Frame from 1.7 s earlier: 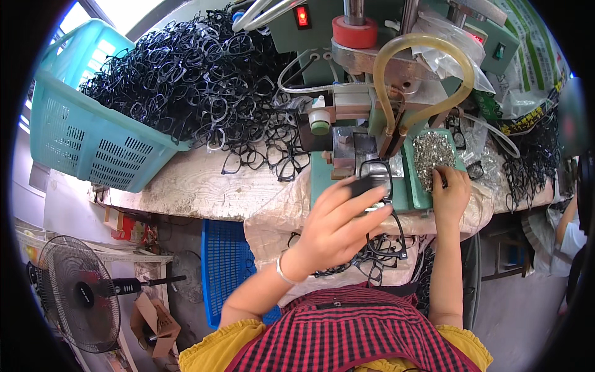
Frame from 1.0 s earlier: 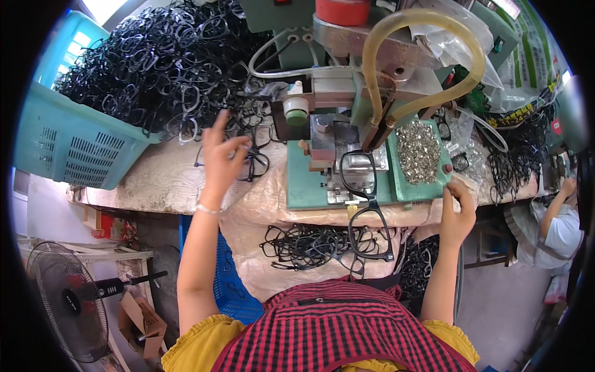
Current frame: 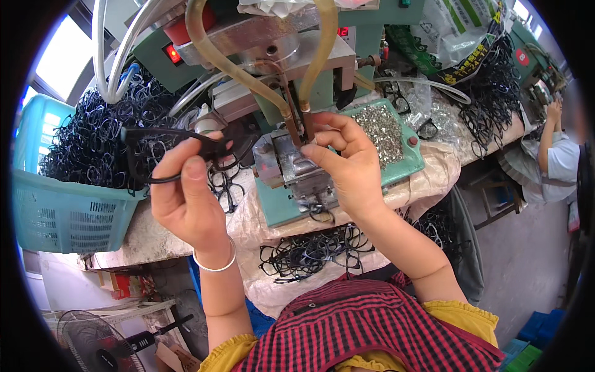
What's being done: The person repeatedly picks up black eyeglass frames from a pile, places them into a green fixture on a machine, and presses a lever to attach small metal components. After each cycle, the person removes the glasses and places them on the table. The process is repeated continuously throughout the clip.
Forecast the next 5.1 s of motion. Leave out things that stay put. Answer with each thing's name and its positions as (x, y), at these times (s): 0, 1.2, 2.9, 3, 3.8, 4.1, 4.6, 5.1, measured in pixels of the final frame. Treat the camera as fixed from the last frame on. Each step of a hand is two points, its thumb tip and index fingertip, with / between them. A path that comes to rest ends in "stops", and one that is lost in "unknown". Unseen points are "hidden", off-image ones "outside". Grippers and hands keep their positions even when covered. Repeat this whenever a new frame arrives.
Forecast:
black eyeglass frame: (191, 153) (288, 213) hidden hidden hidden hidden hidden hidden
black eyeglass frame: hidden hidden hidden hidden (202, 189) (213, 194) (218, 190) (308, 210)
left hand: (191, 168)/(188, 148) (189, 189)/(187, 172) (323, 213)/(324, 202) (321, 213)/(323, 201) (227, 184)/(222, 184) (201, 181)/(206, 183) (205, 197)/(209, 195) (310, 218)/(310, 208)
right hand: (309, 154)/(314, 123) (349, 130)/(348, 122) (376, 142)/(379, 136) (355, 126)/(357, 121) (406, 151)/(405, 144) (405, 169)/(405, 164) (320, 148)/(326, 126) (352, 152)/(350, 133)

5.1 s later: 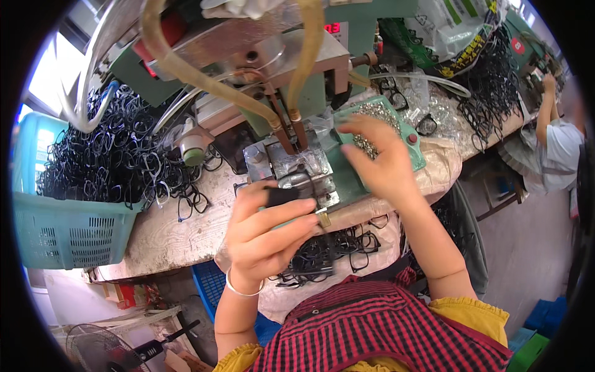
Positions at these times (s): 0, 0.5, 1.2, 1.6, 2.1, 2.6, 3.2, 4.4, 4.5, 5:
black eyeglass frame: (307, 219) (316, 214) (320, 210) (320, 210) (320, 210) hidden hidden hidden hidden hidden
black eyeglass frame: hidden (248, 195) (248, 195) (250, 209) (183, 210) (251, 212) (327, 208) (321, 210) stops
left hand: (309, 228)/(309, 219) (308, 243)/(321, 225) (274, 321)/(306, 299) (240, 206)/(232, 198) (177, 213)/(169, 202) (254, 217)/(248, 210) (324, 223)/(332, 213) (162, 174)/(153, 171) (168, 170)/(161, 169) (184, 169)/(193, 181)
right hand: (351, 154)/(348, 133) (383, 138)/(386, 134) (375, 144)/(381, 139) (377, 137)/(379, 132) (321, 149)/(331, 134) (328, 157)/(328, 128) (388, 159)/(391, 155) (381, 131)/(383, 127) (386, 138)/(388, 134) (340, 150)/(340, 140)

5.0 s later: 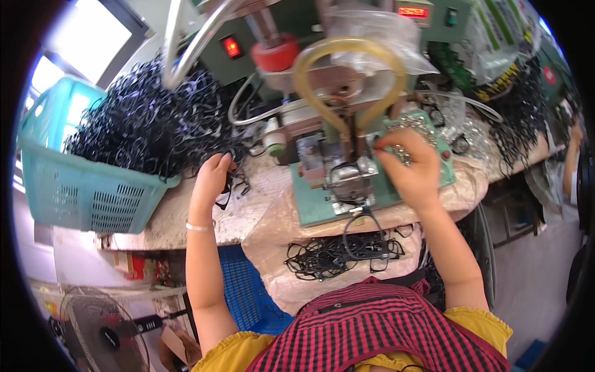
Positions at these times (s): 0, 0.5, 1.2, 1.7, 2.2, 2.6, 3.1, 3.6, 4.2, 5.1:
black eyeglass frame: (228, 184) (242, 142) (249, 172) (249, 136) (256, 185) (246, 145) (237, 203) (362, 211) stops
translucent grey eyeglass frame: hidden hidden hidden hidden hidden hidden hidden (224, 186) (224, 186) (242, 185)
left hand: (227, 154)/(233, 166) (221, 152)/(224, 136) (230, 184)/(235, 169) (238, 142)/(239, 128) (229, 188)/(235, 175) (237, 155)/(236, 139) (232, 209)/(237, 200) (366, 222)/(373, 210) (218, 200)/(215, 195) (226, 182)/(232, 187)
right hand: (384, 156)/(385, 146) (356, 156)/(367, 122) (358, 155)/(365, 134) (427, 152)/(425, 146) (360, 158)/(363, 139) (354, 162)/(365, 130) (335, 169)/(336, 158) (411, 154)/(413, 148) (415, 135)/(413, 128) (367, 151)/(373, 131)

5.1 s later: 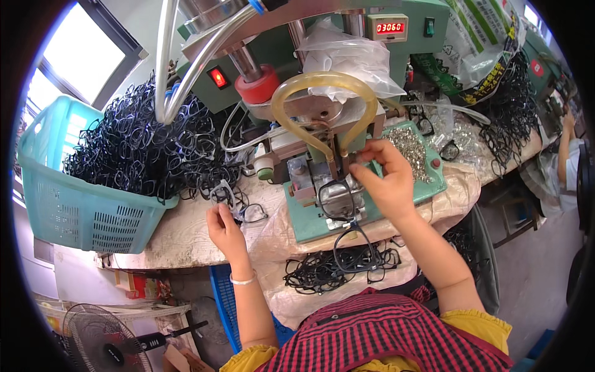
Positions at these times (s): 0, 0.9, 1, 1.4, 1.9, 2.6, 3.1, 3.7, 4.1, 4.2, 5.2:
translucent grey eyeglass frame: (237, 205) (352, 225) (350, 224) (326, 269) stops
black eyeglass frame: hidden (247, 216) (247, 216) (247, 216) (247, 216) (243, 208) (326, 209) (249, 187) (351, 224) stops
left hand: (222, 203)/(228, 207) (353, 232)/(358, 224) (351, 233)/(355, 225) (241, 220)/(233, 215) (227, 197)/(222, 198) (244, 209)/(244, 211) (294, 231)/(287, 214) (253, 190)/(254, 184) (356, 231)/(361, 223) (349, 235)/(352, 225) (261, 204)/(250, 202)
right hand: (355, 166)/(359, 146) (399, 161)/(401, 156) (385, 150)/(387, 146) (426, 156)/(424, 153) (414, 173)/(415, 166) (352, 171)/(357, 149) (333, 177)/(343, 139) (346, 185)/(355, 143) (395, 172)/(394, 161) (392, 163)/(393, 157) (422, 173)/(421, 166)

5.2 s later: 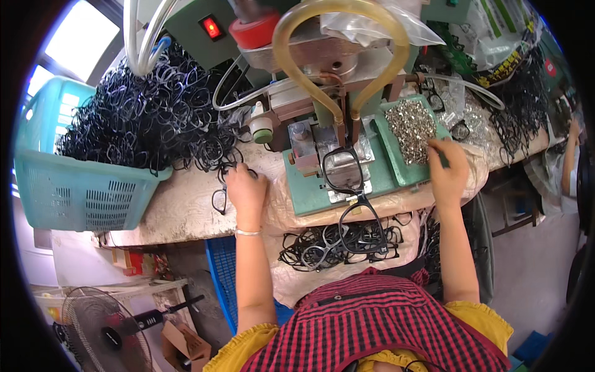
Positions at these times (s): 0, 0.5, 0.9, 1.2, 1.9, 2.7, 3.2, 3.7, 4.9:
black eyeglass frame: (232, 189) (250, 188) (229, 186) (355, 200) (352, 196) (351, 201) (345, 226) (346, 243) hidden
black eyeglass frame: hidden hidden (267, 168) (267, 168) (267, 168) (267, 168) (267, 168) (267, 168) (226, 180)
left hand: (259, 175)/(248, 172) (249, 179)/(243, 174) (227, 202)/(228, 187) (354, 215)/(363, 203) (261, 194)/(262, 187) (309, 189)/(350, 211) (356, 221)/(362, 231) (357, 245)/(361, 241) (240, 179)/(244, 165)
right hand: (432, 151)/(432, 144) (362, 140)/(369, 113) (358, 155)/(360, 116) (413, 145)/(418, 136) (416, 134)/(416, 128) (378, 141)/(380, 127) (352, 144)/(360, 111) (359, 220)/(357, 211) (412, 144)/(416, 141)

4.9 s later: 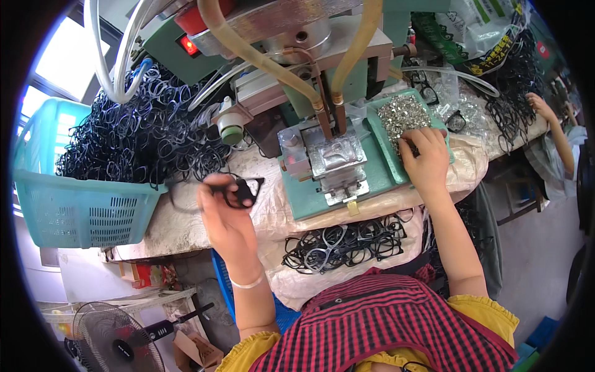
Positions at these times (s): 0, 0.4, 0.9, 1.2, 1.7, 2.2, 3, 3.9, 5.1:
black eyeglass frame: (218, 193) (348, 207) (345, 204) (345, 204) (345, 204) (345, 204) hidden hidden hidden
black eyeglass frame: hidden hidden hidden hidden (198, 152) (216, 180) (372, 196) (362, 198) hidden
black eyeglass frame: hidden hidden hidden hidden hidden hidden hidden (239, 170) (333, 194)
left hand: (231, 190)/(234, 176) (356, 219)/(368, 202) (156, 160)/(151, 159) (179, 116)/(176, 124) (197, 143)/(195, 144) (206, 190)/(203, 177) (349, 210)/(357, 197) (237, 164)/(233, 154) (343, 210)/(342, 205)
right hand: (405, 138)/(408, 135) (403, 135)/(404, 131) (409, 130)/(409, 121) (397, 120)/(395, 113) (424, 165)/(422, 157) (343, 148)/(351, 115) (427, 111)/(427, 106) (441, 153)/(441, 147) (377, 136)/(376, 115)

